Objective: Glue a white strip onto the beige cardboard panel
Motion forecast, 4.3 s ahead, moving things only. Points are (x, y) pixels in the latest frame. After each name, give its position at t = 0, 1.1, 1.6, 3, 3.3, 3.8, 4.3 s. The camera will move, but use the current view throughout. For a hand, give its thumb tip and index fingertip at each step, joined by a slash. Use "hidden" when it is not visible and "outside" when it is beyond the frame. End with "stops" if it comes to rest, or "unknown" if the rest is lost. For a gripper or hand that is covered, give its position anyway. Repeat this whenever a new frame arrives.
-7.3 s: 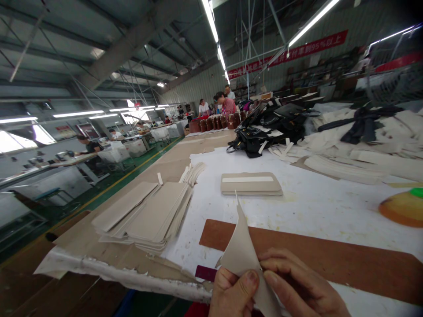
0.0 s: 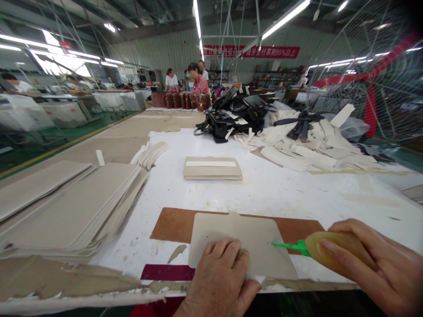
amber glue bottle with green nozzle: (330, 249) (316, 241) (321, 243) hidden (253, 232) (238, 229) (241, 227)
left hand: (259, 284)/(249, 257) (259, 284)/(248, 256) (259, 284)/(248, 257) (197, 261)/(206, 255) stops
right hand: (323, 242)/(328, 240) (302, 234)/(312, 238) (308, 236)/(320, 240) unknown

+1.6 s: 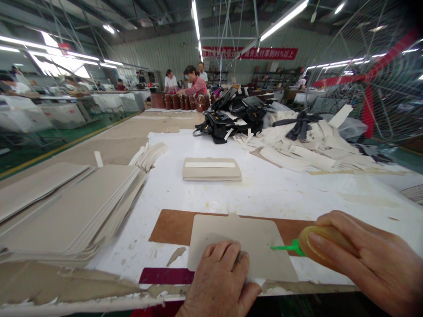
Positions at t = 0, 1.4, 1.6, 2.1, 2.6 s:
amber glue bottle with green nozzle: (321, 245) hidden (252, 234) (238, 231) (241, 229)
left hand: (259, 287)/(248, 259) (196, 264)/(206, 258) stops

